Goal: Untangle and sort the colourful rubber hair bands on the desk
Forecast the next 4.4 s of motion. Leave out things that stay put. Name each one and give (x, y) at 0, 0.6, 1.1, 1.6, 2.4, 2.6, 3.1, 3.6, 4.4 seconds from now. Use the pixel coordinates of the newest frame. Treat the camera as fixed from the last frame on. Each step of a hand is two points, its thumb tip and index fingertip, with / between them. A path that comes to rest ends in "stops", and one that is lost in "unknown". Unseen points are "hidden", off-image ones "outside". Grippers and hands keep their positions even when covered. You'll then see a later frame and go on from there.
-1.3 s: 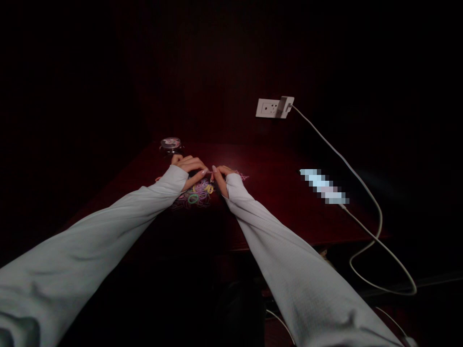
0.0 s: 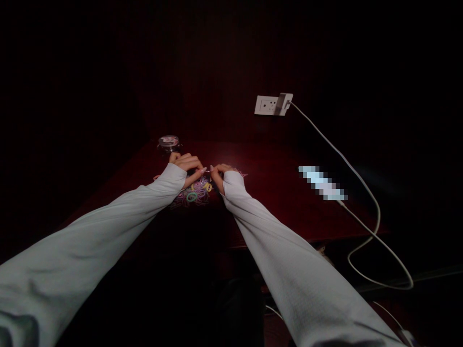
left hand: (203, 168)/(200, 175) (194, 161)/(189, 170) (197, 161)/(192, 170) (203, 166)/(201, 174) (202, 164)/(199, 173) (200, 161)/(199, 171) (207, 171)/(203, 171) (205, 168)/(204, 171) (204, 167)/(204, 172)
right hand: (207, 166)/(211, 179) (223, 161)/(224, 173) (215, 160)/(216, 176) (214, 154)/(211, 174) (205, 161)/(209, 174) stops

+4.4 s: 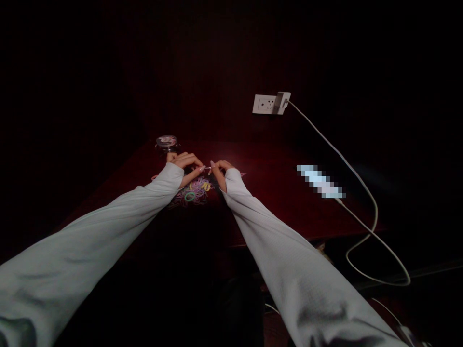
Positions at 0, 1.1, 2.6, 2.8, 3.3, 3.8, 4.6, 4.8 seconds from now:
small pink rubber hair band: (207, 168) (207, 167) (208, 165) (209, 164) (213, 163) (230, 160) (237, 154) (240, 150)
left hand: (202, 167)/(202, 172) (202, 165)/(202, 170) (201, 164)/(198, 170) (201, 164)/(197, 169) (201, 163)/(198, 169) (198, 162)/(195, 167) stops
right hand: (204, 158)/(209, 175) (205, 159)/(207, 175) (206, 158)/(210, 172) (210, 156)/(212, 171) (220, 151)/(218, 168) (238, 146)/(234, 164) (240, 146)/(234, 160) (244, 145)/(237, 156)

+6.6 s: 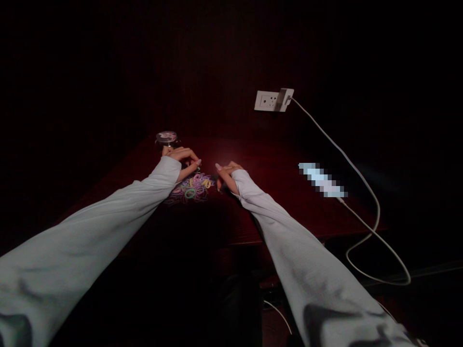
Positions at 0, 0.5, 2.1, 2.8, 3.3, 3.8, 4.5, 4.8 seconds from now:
left hand: (198, 161)/(194, 166) (200, 164)/(190, 169) (172, 158)/(155, 168) (180, 158)/(172, 168) (186, 156)/(182, 167) (189, 159)/(191, 168) (188, 163)/(185, 170) (190, 167)/(191, 170)

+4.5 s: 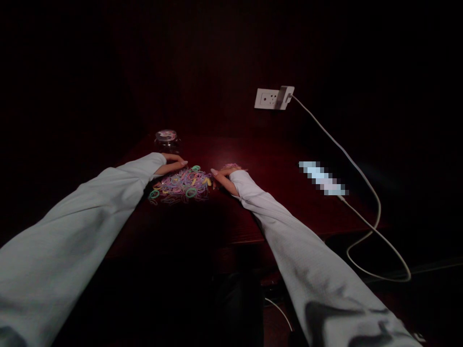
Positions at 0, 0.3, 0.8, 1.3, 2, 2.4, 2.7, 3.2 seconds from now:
left hand: (188, 162)/(185, 169) (190, 166)/(191, 169) (195, 168)/(196, 167) (190, 177)/(191, 171) (191, 192)/(199, 175) (188, 184)/(196, 175) (191, 180)/(195, 172) (194, 172)/(198, 166)

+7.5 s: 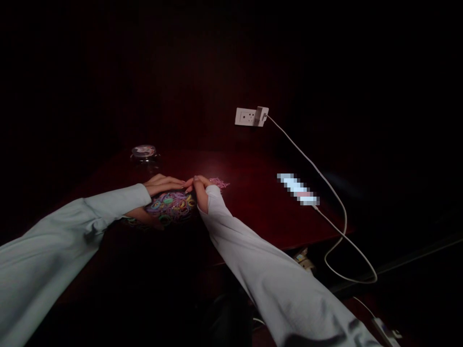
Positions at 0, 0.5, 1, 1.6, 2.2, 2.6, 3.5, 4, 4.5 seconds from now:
pile of multicoloured rubber hair bands: (169, 204) (162, 206) (164, 201) (168, 199) (168, 201) (172, 201) (174, 197) (180, 193) (175, 198)
right hand: (190, 174)/(178, 187) (171, 224)/(158, 195) (171, 207)/(166, 196) (169, 189)/(176, 188) (176, 188)/(179, 186) (190, 174)/(180, 179) (202, 192)/(196, 187) (197, 208)/(195, 192) (202, 189)/(194, 181)

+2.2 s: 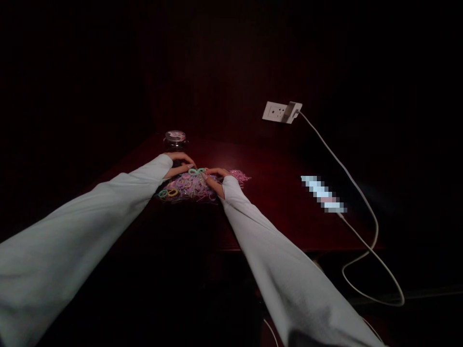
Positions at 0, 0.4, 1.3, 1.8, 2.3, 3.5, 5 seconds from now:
pile of multicoloured rubber hair bands: (192, 186) (196, 187) (198, 184) (203, 180) (198, 184) (201, 189) (205, 188)
left hand: (194, 165)/(195, 167) (196, 191)/(206, 171) (179, 179)/(190, 170) (195, 184)/(192, 168) (176, 165)/(178, 160) (186, 186)/(194, 178) (196, 196)/(203, 194)
right hand: (201, 175)/(202, 174) (215, 163)/(204, 168) (224, 182)/(218, 176) (218, 197)/(217, 181) (224, 180)/(216, 171) (219, 177)/(213, 174) (218, 184)/(215, 183)

